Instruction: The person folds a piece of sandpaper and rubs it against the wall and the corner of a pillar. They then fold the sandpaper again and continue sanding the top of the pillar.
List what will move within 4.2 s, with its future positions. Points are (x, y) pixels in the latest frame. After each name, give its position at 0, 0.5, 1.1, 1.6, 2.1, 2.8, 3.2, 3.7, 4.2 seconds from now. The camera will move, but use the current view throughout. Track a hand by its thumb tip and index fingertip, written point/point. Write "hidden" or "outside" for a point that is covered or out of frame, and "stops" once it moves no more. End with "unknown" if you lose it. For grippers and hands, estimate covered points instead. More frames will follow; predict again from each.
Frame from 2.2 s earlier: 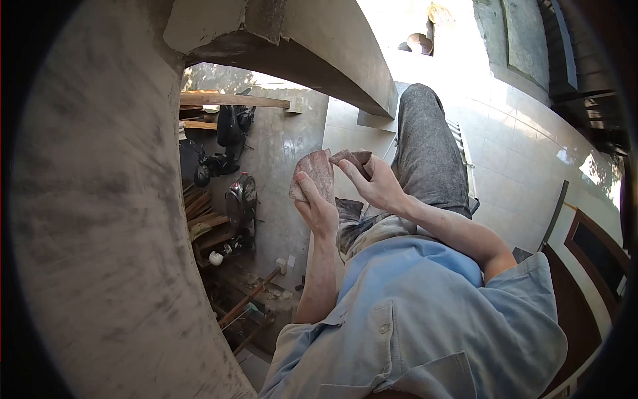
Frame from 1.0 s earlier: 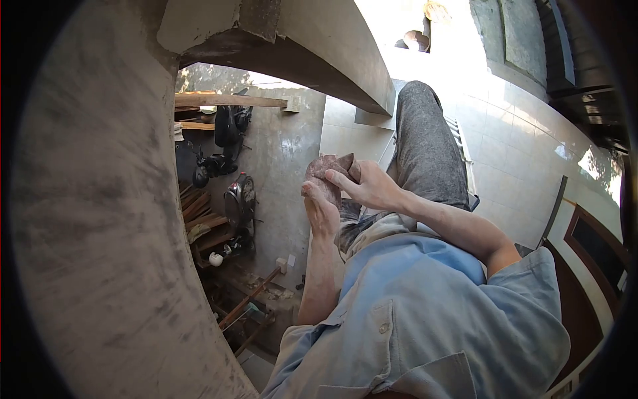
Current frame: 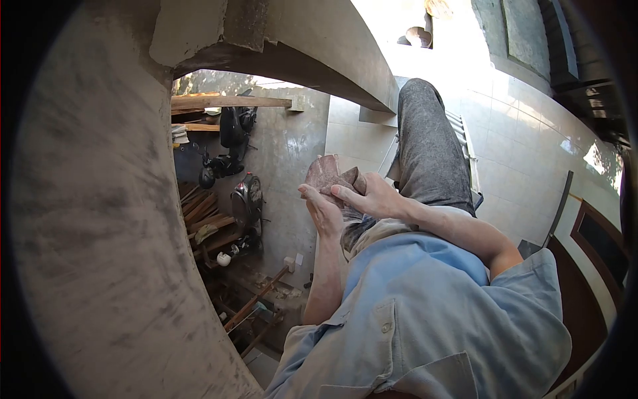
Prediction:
large reddish-brown sandpaper sheet: (321, 174) (330, 176) (322, 184) (312, 180) (314, 180) (314, 179) (305, 187) (271, 226) (271, 229)
small folded sandpaper piece: (348, 181) (351, 184) (343, 162) (344, 162) (343, 161) (344, 175) (338, 137) (101, 99) (78, 70)
left hand: (298, 184)/(323, 168) (300, 183)/(323, 167) (297, 180)/(318, 165) (279, 188)/(302, 165) (282, 185)/(311, 160) (284, 185)/(309, 167) (285, 185)/(299, 188) (260, 238)/(273, 209) (258, 240)/(274, 222)
right hand: (338, 186)/(350, 194) (341, 185)/(351, 201) (335, 169)/(340, 179) (334, 175)/(345, 186) (333, 169)/(342, 183) (334, 177)/(349, 190) (329, 148)/(314, 118) (119, 122)/(98, 46) (112, 60)/(103, 7)

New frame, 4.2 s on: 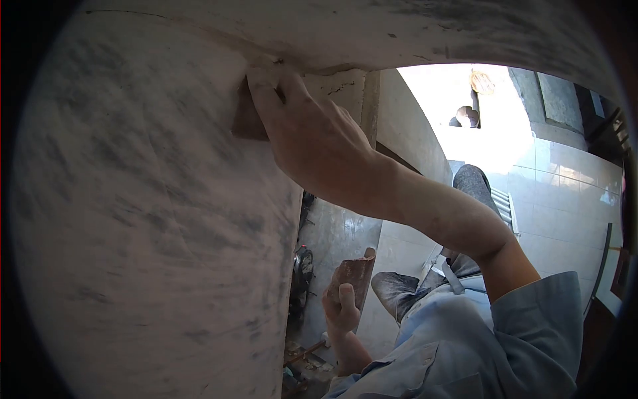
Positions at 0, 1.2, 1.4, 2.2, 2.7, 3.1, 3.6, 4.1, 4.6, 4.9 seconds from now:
large reddish-brown sandpaper sheet: (354, 278) (355, 281) (353, 280) (351, 279) (352, 280) (351, 279) (338, 291) (294, 316) stops
small folded sandpaper piece: (248, 117) (266, 121) (259, 113) (261, 137) (253, 119) (264, 139) (256, 139) (248, 113) (256, 156) (259, 156)
left hand: (344, 284)/(355, 275) (348, 288)/(356, 271) (342, 285)/(355, 273) (339, 281)/(355, 272) (344, 285)/(354, 268) (343, 283)/(352, 265) (324, 300)/(337, 272) (269, 343)/(267, 290) (268, 342)/(263, 288) (264, 342)/(261, 286)
right hand: (280, 124)/(273, 77) (296, 128)/(286, 85) (293, 122)/(280, 78) (286, 137)/(288, 98) (286, 126)/(289, 87) (291, 140)/(291, 95) (284, 140)/(281, 94) (287, 117)/(270, 71) (278, 153)/(270, 106) (282, 155)/(274, 105)

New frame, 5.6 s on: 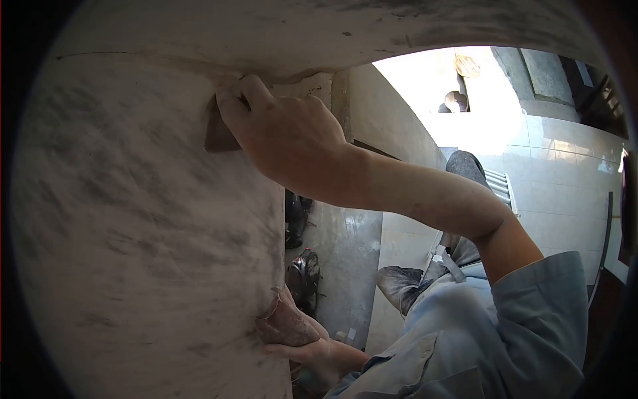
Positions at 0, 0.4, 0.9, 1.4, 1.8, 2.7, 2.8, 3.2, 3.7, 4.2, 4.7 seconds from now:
large reddish-brown sandpaper sheet: (286, 324) (287, 327) (289, 324) (288, 323) (286, 324) (341, 273) (341, 251) (352, 251) (317, 298) (321, 301) (327, 303)
small folded sandpaper piece: (220, 131) (232, 146) (225, 132) (234, 158) (225, 127) (349, 245) (363, 257) (376, 248) (298, 202) (326, 200) (289, 186)
left hand: (264, 345)/(240, 308) (271, 342)/(237, 319) (273, 334)/(232, 327) (269, 334)/(247, 330) (282, 341)/(243, 333) (308, 272)/(326, 247) (318, 257)/(341, 236) (327, 253)/(343, 240) (316, 309)/(286, 297) (320, 301)/(305, 296) (310, 316)/(313, 296)
right hand: (260, 130)/(235, 90) (257, 143)/(248, 102) (258, 135)/(244, 91) (260, 155)/(248, 113) (263, 141)/(252, 99) (352, 257)/(338, 215) (367, 272)/(356, 237) (380, 255)/(364, 229) (288, 217)/(287, 167) (311, 203)/(302, 203) (276, 190)/(264, 200)

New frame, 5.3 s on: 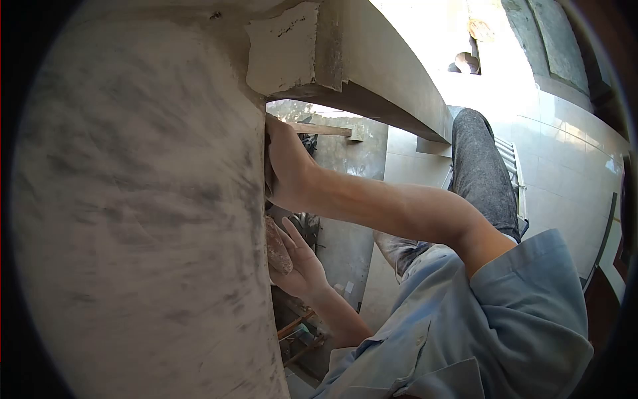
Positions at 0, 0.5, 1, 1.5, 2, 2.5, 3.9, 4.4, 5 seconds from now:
large reddish-brown sandpaper sheet: (277, 249) (270, 235) (270, 206) (247, 170) (255, 205) hidden (278, 188) (417, 163) (403, 188)
small folded sandpaper piece: (269, 172) (394, 177) (426, 192) (427, 187) (428, 184) (427, 186) (431, 178) (544, 10) hidden
left hand: (255, 260)/(254, 230) (243, 233)/(240, 202) (253, 210)/(249, 172) (232, 177)/(230, 144) (227, 193)/(224, 163) (228, 191)/(225, 160) (255, 191)/(258, 157) (388, 147)/(411, 135) (376, 172)/(393, 164)
right hand: (256, 117)/(230, 136) (390, 152)/(377, 165) (419, 176)/(417, 187) (421, 179)/(421, 191) (423, 176)/(423, 188) (421, 181)/(422, 192) (424, 168)/(421, 176) unknown

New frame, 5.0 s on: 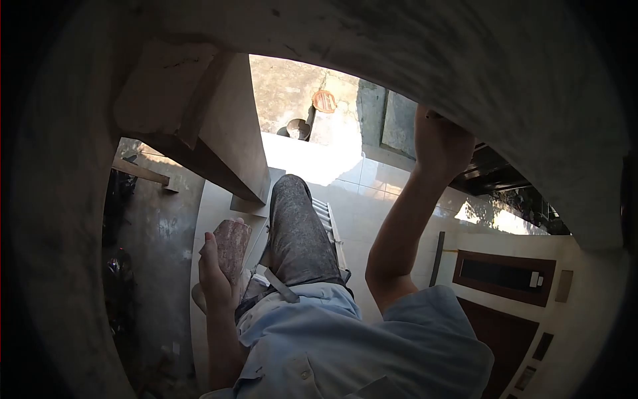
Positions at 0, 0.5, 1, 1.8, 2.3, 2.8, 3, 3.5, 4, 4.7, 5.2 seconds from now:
large reddish-brown sandpaper sheet: (230, 247) (231, 249) (227, 251) (231, 254) (231, 256) (235, 259) (242, 256) (291, 190) (300, 96) (306, 69) (343, 98)
small folded sandpaper piece: (435, 116) hidden hidden hidden hidden hidden hidden hidden hidden (464, 140) (454, 127)
left hand: (205, 231)/(221, 223) (204, 236)/(219, 232) (201, 237)/(217, 231) (207, 237)/(225, 228) (215, 249)/(227, 235) (218, 248)/(226, 236) (220, 243)/(238, 238) (259, 166)/(294, 157) (251, 69)/(311, 45) (319, 43)/(331, 37) (317, 57)/(350, 70)
right hand: (442, 82)/(450, 68) (512, 127)/(507, 101) (523, 142)/(525, 127) (537, 172)/(542, 150) (543, 163)/(546, 149) (515, 130)/(518, 124) (508, 128)/(524, 126) (488, 116)/(512, 116) (473, 119)/(501, 113) (478, 112)/(479, 99) (460, 93)/(472, 86)

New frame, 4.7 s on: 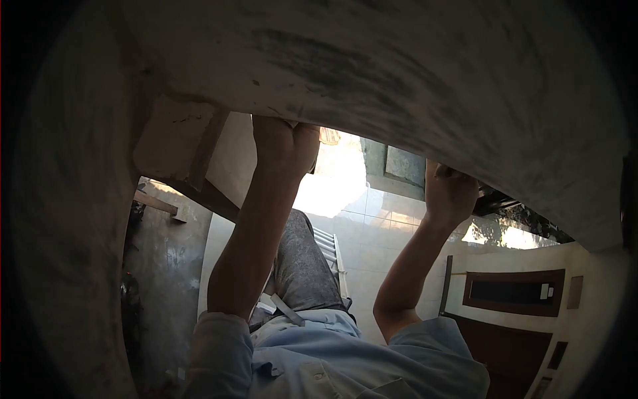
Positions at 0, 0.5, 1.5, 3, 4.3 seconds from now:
large reddish-brown sandpaper sheet: (292, 124) (320, 151) (343, 161) (319, 190) (283, 131)
small folded sandpaper piece: (444, 172) (431, 161) (399, 135) (385, 158) (378, 213)
left hand: (301, 99)/(312, 92) (298, 115)/(323, 127) (394, 204)/(354, 89) (328, 199)/(319, 147) (276, 109)/(289, 96)
right hand: (455, 143)/(457, 130) (438, 127)/(450, 117) (430, 131)/(434, 112) (447, 135)/(447, 114) (402, 204)/(377, 187)

